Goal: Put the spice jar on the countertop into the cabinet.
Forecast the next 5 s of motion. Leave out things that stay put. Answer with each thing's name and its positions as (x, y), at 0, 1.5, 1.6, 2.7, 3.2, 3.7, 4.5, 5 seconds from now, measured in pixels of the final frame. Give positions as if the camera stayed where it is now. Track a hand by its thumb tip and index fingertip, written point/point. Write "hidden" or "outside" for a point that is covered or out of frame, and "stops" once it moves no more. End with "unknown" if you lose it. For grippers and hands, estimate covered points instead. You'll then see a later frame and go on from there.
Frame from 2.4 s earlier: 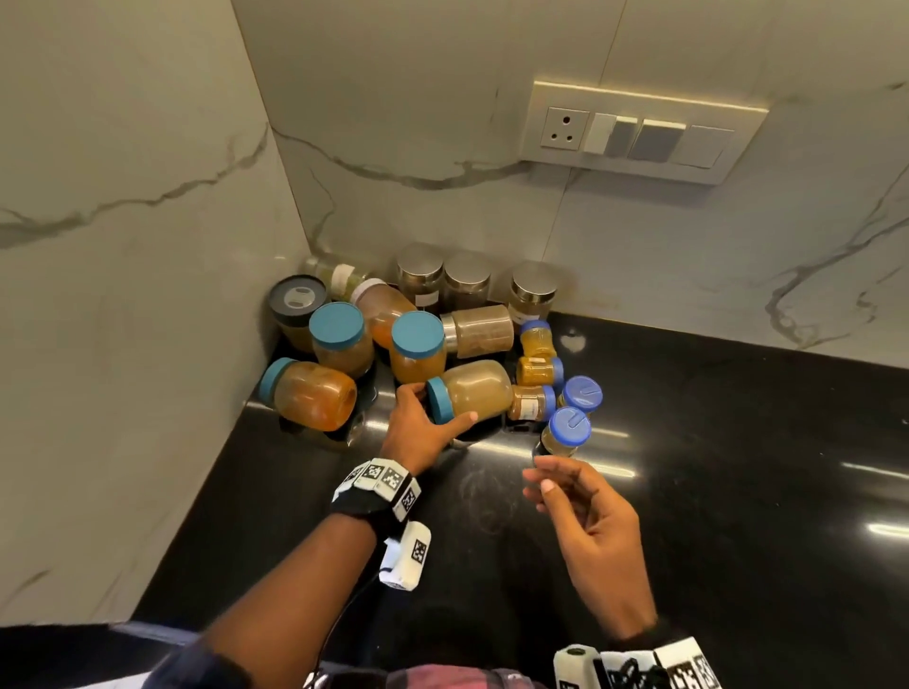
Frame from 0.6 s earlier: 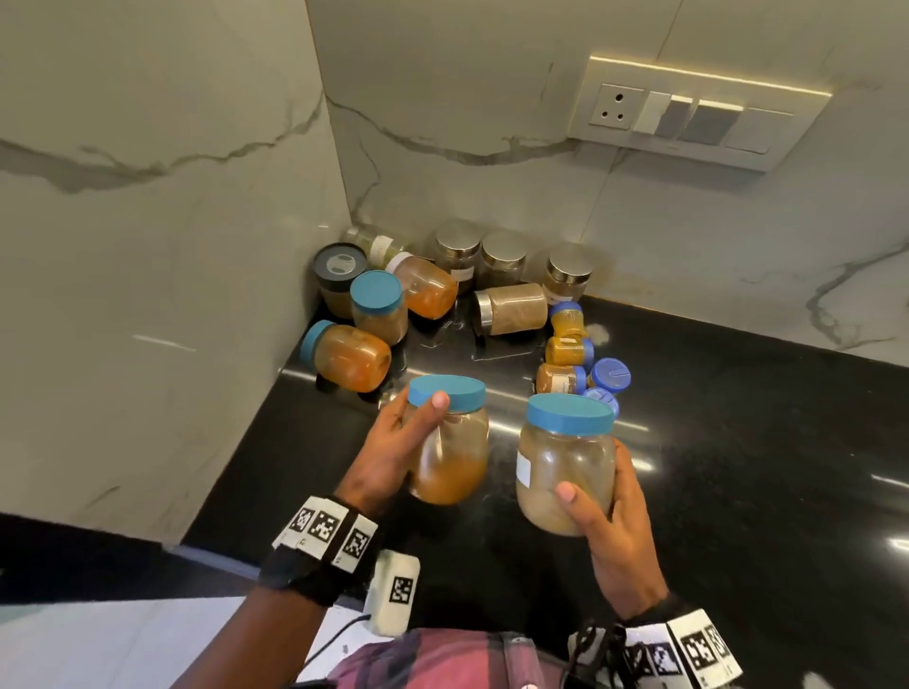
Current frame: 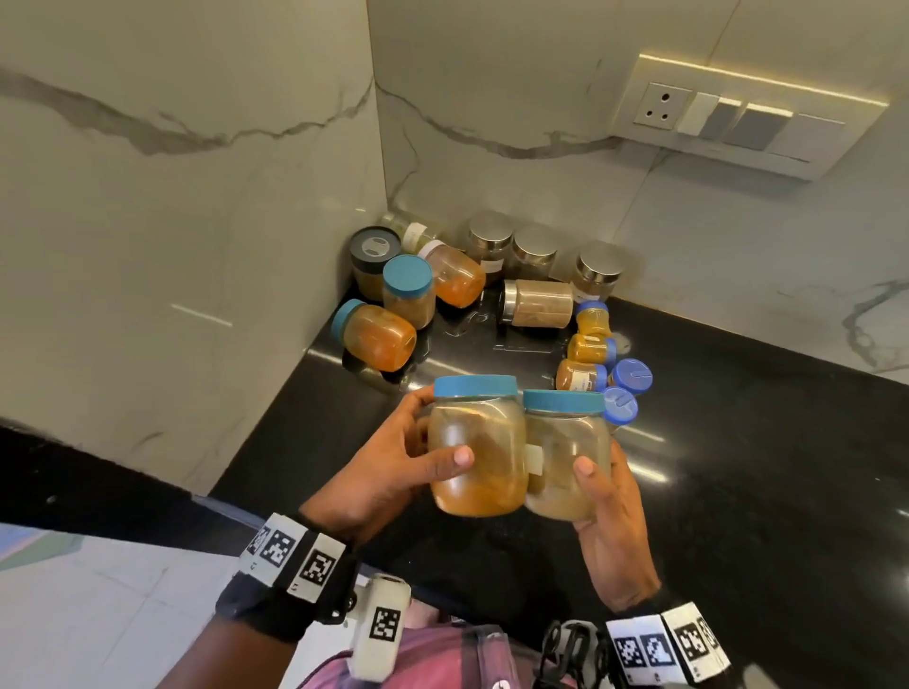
teal-lidded jar of beige powder: (565, 455) hidden hidden outside outside outside outside outside
teal-lidded jar of yellow-orange powder: (477, 445) hidden hidden outside outside outside outside hidden

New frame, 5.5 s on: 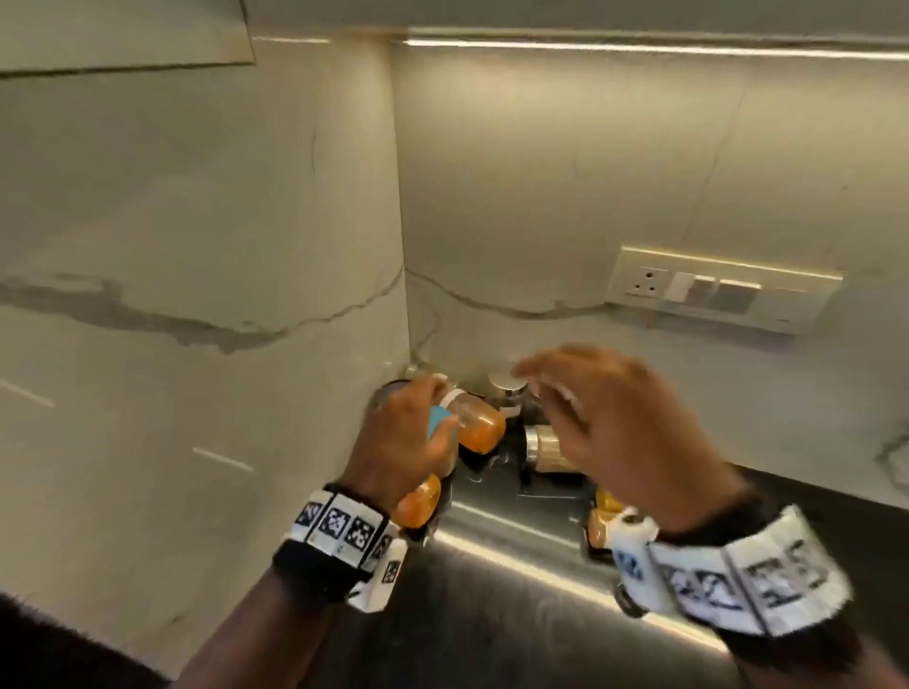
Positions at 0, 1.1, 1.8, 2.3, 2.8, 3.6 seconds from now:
teal-lidded jar of red-orange powder: (418, 501) (404, 538) (454, 569) (521, 578) (479, 611) (415, 94)
teal-lidded jar of brown powder: (442, 435) (428, 438) (585, 533) (632, 574) (575, 566) (689, 92)
left hand: (460, 418)/(452, 384) (431, 571)/(386, 496) (455, 545)/(452, 512) (493, 509)/(521, 521) (493, 619)/(474, 539) outside
right hand: (540, 384)/(511, 368) (411, 458)/(443, 402) (617, 496)/(583, 487) (684, 536)/(628, 523) (581, 573)/(580, 496) outside

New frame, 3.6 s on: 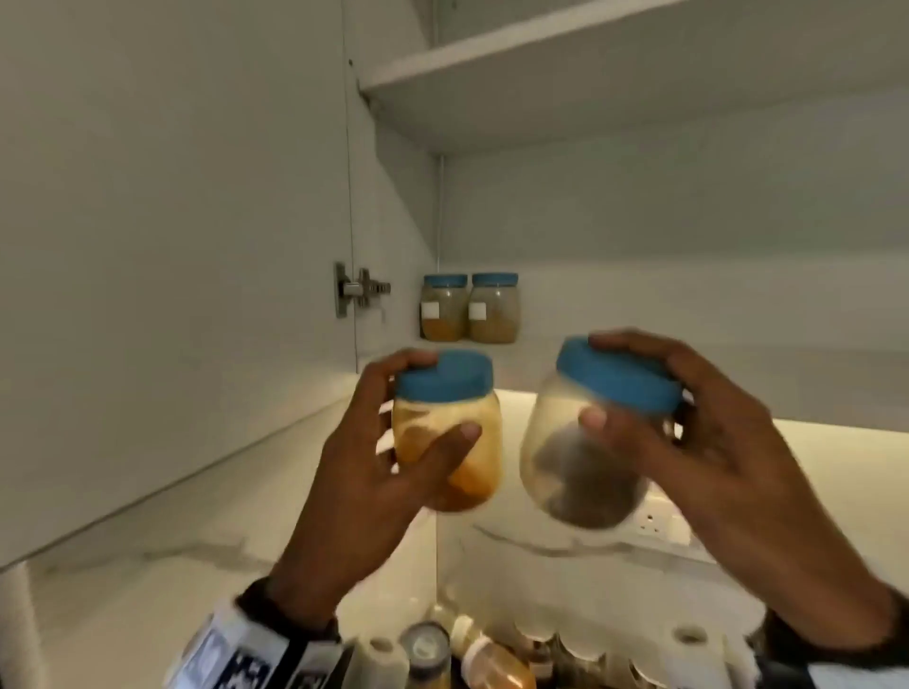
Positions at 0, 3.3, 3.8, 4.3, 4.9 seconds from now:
teal-lidded jar of red-orange powder: (447, 430) (417, 302) (417, 302) (417, 302) hidden
teal-lidded jar of brown powder: (596, 433) (474, 312) stops
white-lidded jar of orange powder: (496, 666) hidden hidden hidden (431, 321)

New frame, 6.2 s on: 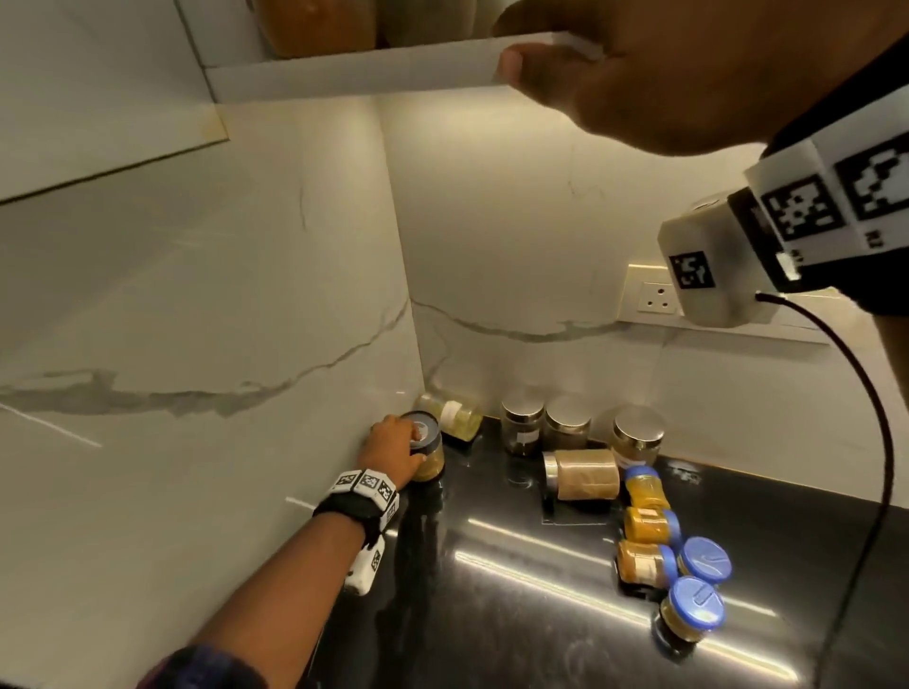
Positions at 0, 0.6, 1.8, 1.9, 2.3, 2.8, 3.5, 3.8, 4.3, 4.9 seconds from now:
grey-lidded jar of yellow powder: (427, 433) (464, 426) outside outside outside outside stops
steel-lidded jar coated in brown powder: (582, 475) (582, 475) (582, 475) (582, 475) (582, 475) (582, 475) (582, 475) (560, 499) (681, 548) (825, 539)
steel-lidded jar of dark spice: (565, 426) (565, 426) (565, 426) (565, 426) (565, 426) (565, 426) (565, 426) (565, 426) (574, 439) (609, 470)

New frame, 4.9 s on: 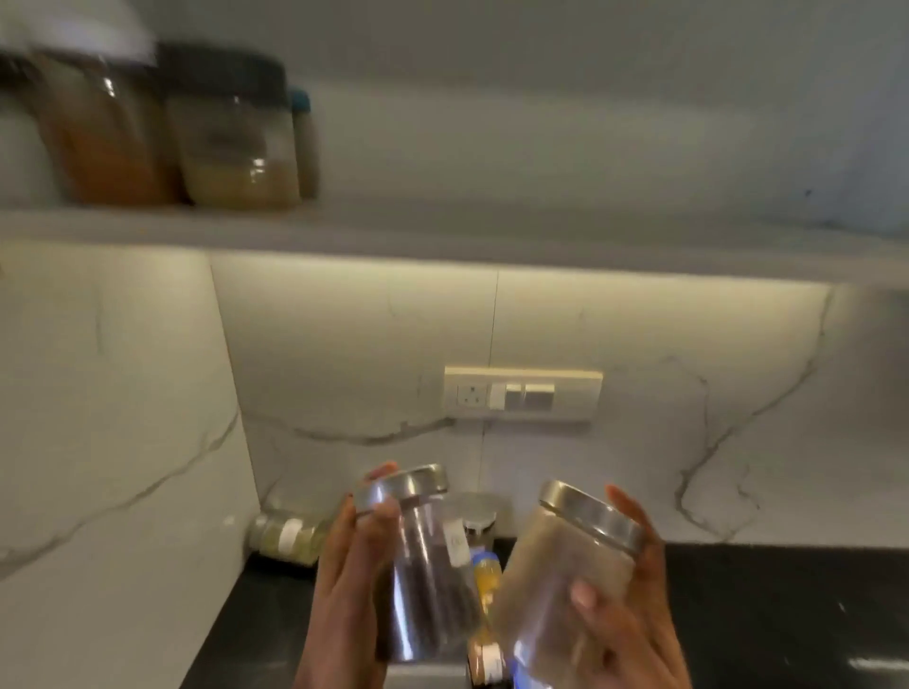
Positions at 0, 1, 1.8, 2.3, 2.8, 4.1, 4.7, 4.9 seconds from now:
steel-lidded jar coated in brown powder: (565, 582) (635, 158) (564, 169) (559, 172) (559, 172) hidden hidden hidden
steel-lidded jar of dark spice: (420, 563) (521, 165) (495, 169) (493, 167) (493, 167) hidden hidden hidden
steel-lidded jar labelled clove: (367, 524) (367, 524) (367, 524) (367, 524) (367, 524) (398, 532) (440, 622) (474, 632)
steel-lidded jar labelled cinnamon: (476, 523) (476, 523) (476, 523) (476, 523) (476, 523) (543, 563) (553, 621) (601, 666)
left hand: (398, 516)/(415, 475) (549, 69)/outside (476, 110)/(498, 111) (510, 83)/(529, 17) (423, 401)/(423, 401) (411, 519)/(370, 493) (393, 568)/(433, 575) (435, 588)/(438, 568)
right hand: (567, 611)/(592, 492) (681, 101)/(668, 31) (621, 141)/(597, 119) unknown

